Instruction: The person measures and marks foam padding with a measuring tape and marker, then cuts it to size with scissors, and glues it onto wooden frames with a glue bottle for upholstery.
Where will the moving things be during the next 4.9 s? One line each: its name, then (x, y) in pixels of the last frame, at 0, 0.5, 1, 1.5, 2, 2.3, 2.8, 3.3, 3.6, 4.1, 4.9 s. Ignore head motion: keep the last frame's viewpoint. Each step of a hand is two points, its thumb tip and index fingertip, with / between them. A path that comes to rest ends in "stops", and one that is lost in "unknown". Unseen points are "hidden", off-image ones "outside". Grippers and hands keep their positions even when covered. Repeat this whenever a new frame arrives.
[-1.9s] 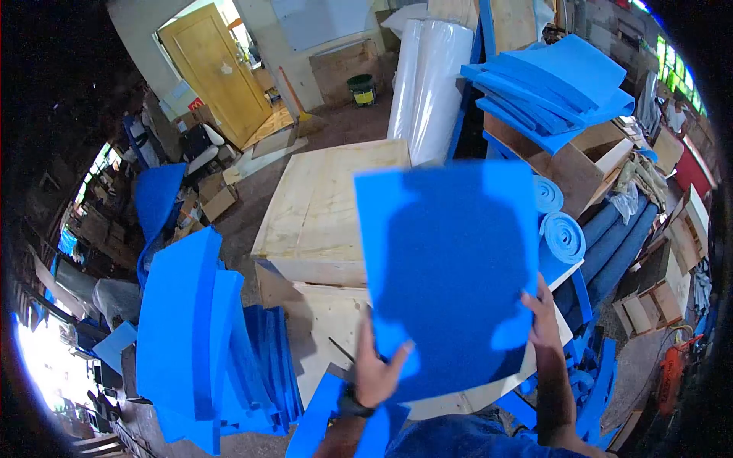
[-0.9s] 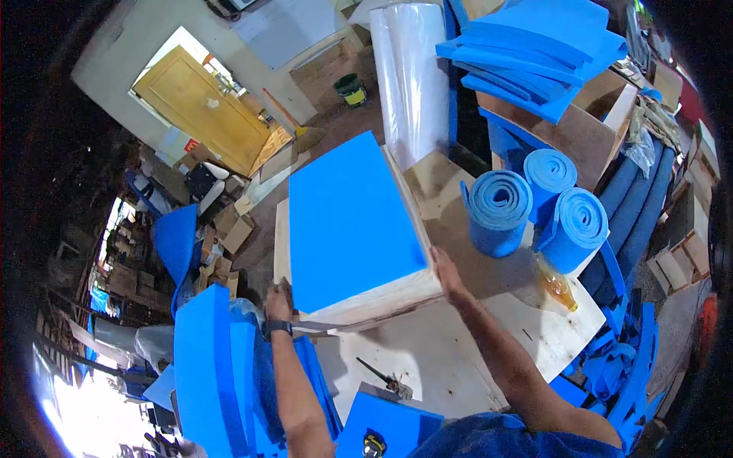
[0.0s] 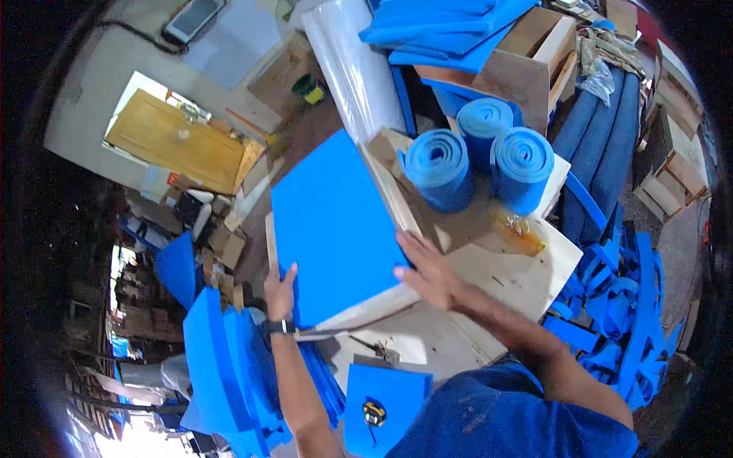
rectangular blue foam panel: (334, 235) (338, 235) (341, 233) (341, 234) (347, 241) (344, 244) (342, 242) (351, 213) (352, 206) (350, 221) (347, 232)
left hand: (292, 265)/(286, 260) (297, 272)/(283, 262) (300, 272)/(284, 263) (300, 271)/(287, 263) (301, 277)/(283, 271) (302, 279)/(282, 271) (302, 279)/(285, 270) (339, 218)/(324, 194) (342, 179)/(329, 169) (349, 134)/(342, 145) (336, 146)/(321, 139)
right hand: (399, 272)/(402, 237) (405, 287)/(412, 245) (407, 290)/(413, 249) (410, 281)/(414, 241) (417, 254)/(421, 260) (400, 258)/(415, 261) (401, 260)/(413, 261) (445, 262)/(445, 272) (437, 250)/(436, 259) (450, 258)/(453, 263) (385, 135)/(378, 125)

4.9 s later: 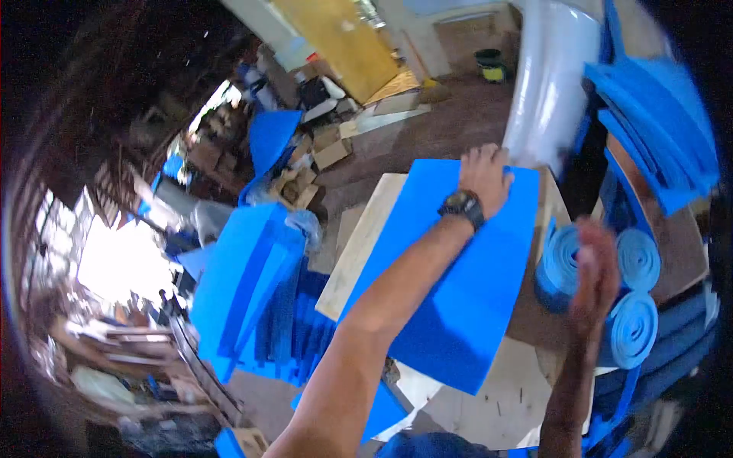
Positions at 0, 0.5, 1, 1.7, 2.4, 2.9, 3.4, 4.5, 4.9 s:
rectangular blue foam panel: (456, 269) (422, 274) (422, 274) (463, 228) (459, 239) stops
plywood box frame: (364, 240) (364, 240) (364, 240) (405, 297) (476, 327) stops
narrow blue foam strip: outside outside outside outside outside outside outside (288, 438) (358, 388)
left hand: (514, 181)/(503, 157) (427, 318)/(410, 274) (305, 309)/(309, 293) (365, 339)/(377, 326) (485, 444)/(491, 437) (510, 434)/(511, 420) (507, 431)/(512, 419) (291, 443)/(275, 400) (352, 350)/(336, 317)
right hand: (582, 252)/(583, 230) (458, 203)/(463, 171) (478, 362)/(495, 330) (565, 289)/(560, 278) outside outside outside outside (382, 439)/(401, 409)

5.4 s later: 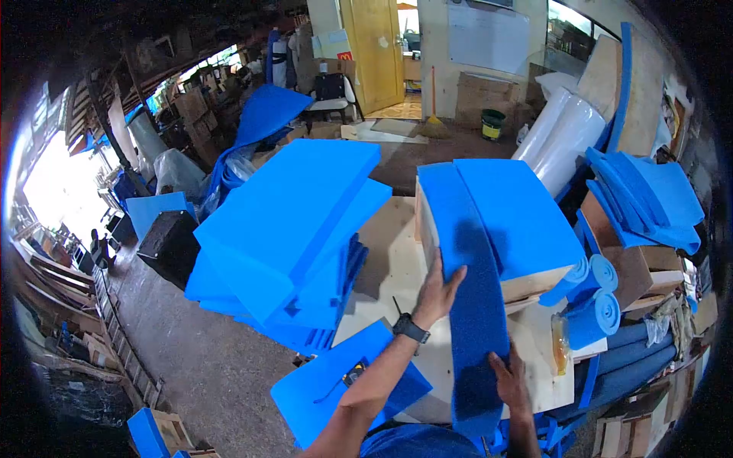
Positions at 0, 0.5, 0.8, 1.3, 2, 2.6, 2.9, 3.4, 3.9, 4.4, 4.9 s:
narrow blue foam strip: (472, 281) (473, 288) (472, 282) (504, 261) outside hidden hidden hidden hidden hidden hidden
long wide blue foam sheet: (344, 387) (344, 387) (344, 387) (344, 387) (344, 387) (344, 387) (344, 387) (344, 387) (349, 390) (355, 392) (353, 400)
yellow and black tape measure: (355, 372) (355, 372) (355, 372) (355, 372) (355, 372) (355, 372) (358, 370) (343, 379) (338, 378) outside hidden
long knife with dark handle: (399, 309) (399, 309) (399, 309) (399, 309) (399, 309) (399, 309) (399, 309) (421, 356) (404, 356) (386, 360) (470, 435)
left hand: (461, 270)/(441, 248) (461, 274)/(446, 252) (459, 264)/(445, 246) (487, 314)/(461, 261) (467, 360)/(470, 341) (425, 381)/(419, 371) (374, 374)/(356, 357) (355, 377)/(340, 368) (340, 377)/(336, 368) outside (320, 452)/(325, 455)
right hand: (493, 353)/(501, 330) (500, 356)/(504, 335) (495, 338)/(500, 323) (517, 403)/(545, 363) outside (529, 365)/(527, 364) (427, 353)/(427, 343) (432, 364)/(430, 363) (410, 385)/(419, 371) (405, 389)/(408, 382) (448, 452)/(455, 438)

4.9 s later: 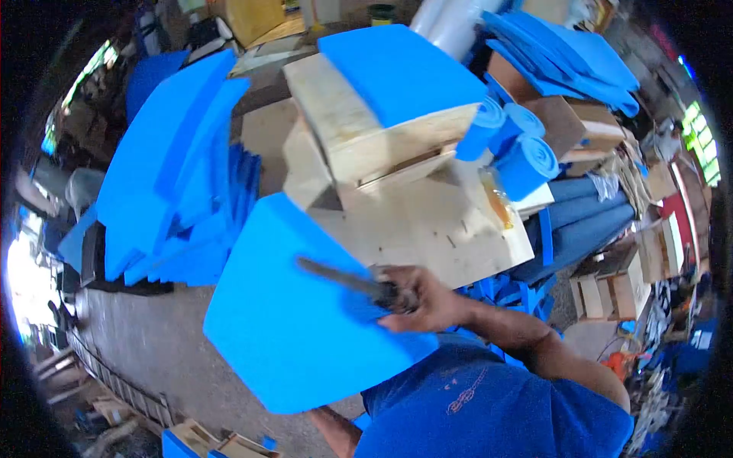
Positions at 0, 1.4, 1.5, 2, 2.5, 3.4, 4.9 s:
long wide blue foam sheet: (304, 315) (329, 301) (322, 300) (368, 288) stops
yellow and black tape measure: hidden (290, 380) (287, 373) (309, 368) (400, 296) (332, 251) (336, 252)
long knife with dark handle: (361, 284) (481, 234) (480, 232) (475, 261) (440, 255) (464, 292) (396, 264)
left hand: (299, 383)/(306, 384) (273, 366)/(279, 365) (273, 362)/(278, 362) (316, 355)/(319, 354) (415, 300)/(401, 281) (345, 246)/(340, 247) (344, 248)/(340, 246)
right hand: (386, 330)/(389, 310) (485, 256)/(493, 246) (482, 254)/(488, 245) (453, 280)/(453, 284) (435, 294)/(436, 288) (463, 317)/(467, 312) (415, 289)/(415, 278)

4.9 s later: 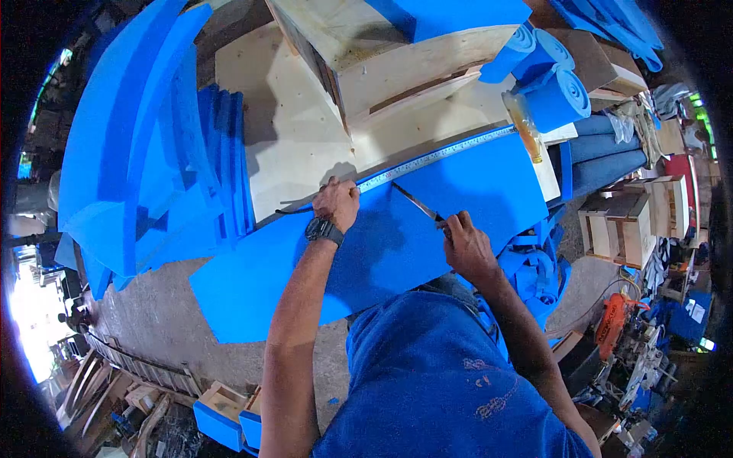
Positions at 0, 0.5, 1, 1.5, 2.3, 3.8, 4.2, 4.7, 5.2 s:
yellow and black tape measure: (347, 195) (347, 194) (348, 194) (348, 194) (386, 262) (376, 266) (349, 261) (301, 227) (297, 239)
long knife with dark handle: (424, 207) (419, 208) (421, 209) (419, 210) (472, 264) (448, 287) (472, 308) (450, 262) (423, 222)
left hand: (357, 189)/(352, 187) (357, 190)/(352, 188) (356, 189)/(353, 188) (356, 189)/(352, 187) (402, 250)/(394, 252) (389, 265)/(384, 265) (361, 256)/(357, 254) (310, 227)/(304, 214) (395, 215)/(387, 189)
right hand: (449, 238)/(449, 226) (434, 235)/(442, 230) (434, 233)/(443, 232) (432, 232)/(442, 233) (482, 311)/(483, 302) (463, 326)/(461, 302) (484, 337)/(488, 314) (453, 288)/(455, 275) (431, 260)/(441, 240)

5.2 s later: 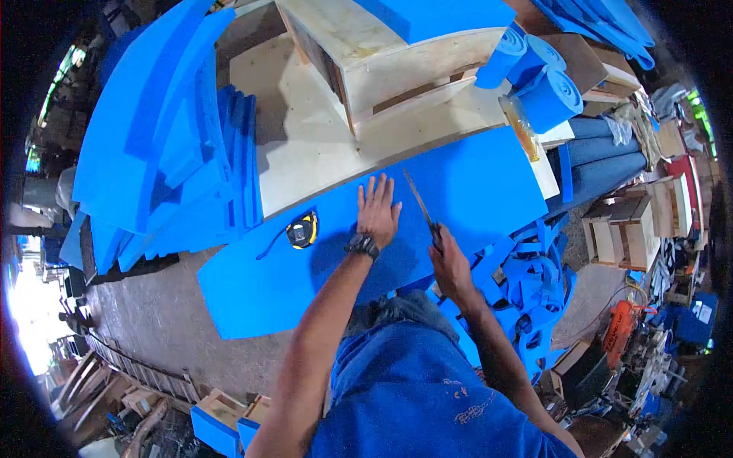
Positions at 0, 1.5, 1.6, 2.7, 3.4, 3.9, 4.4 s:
long knife with dark handle: (424, 212) (395, 176) (396, 180) (435, 244) (394, 173) (457, 340) (461, 265)
left hand: (397, 208)/(389, 182) (394, 202)/(394, 180) (394, 201)/(396, 179) (391, 202)/(385, 179) (390, 202)/(385, 179) (391, 200)/(386, 179) (327, 233)/(298, 212)
right hand: (432, 248)/(442, 229) (402, 204)/(403, 184) (406, 211)/(405, 190) (443, 278)/(444, 252) (402, 207)/(402, 182) (462, 355)/(465, 337) (472, 252)/(469, 252)

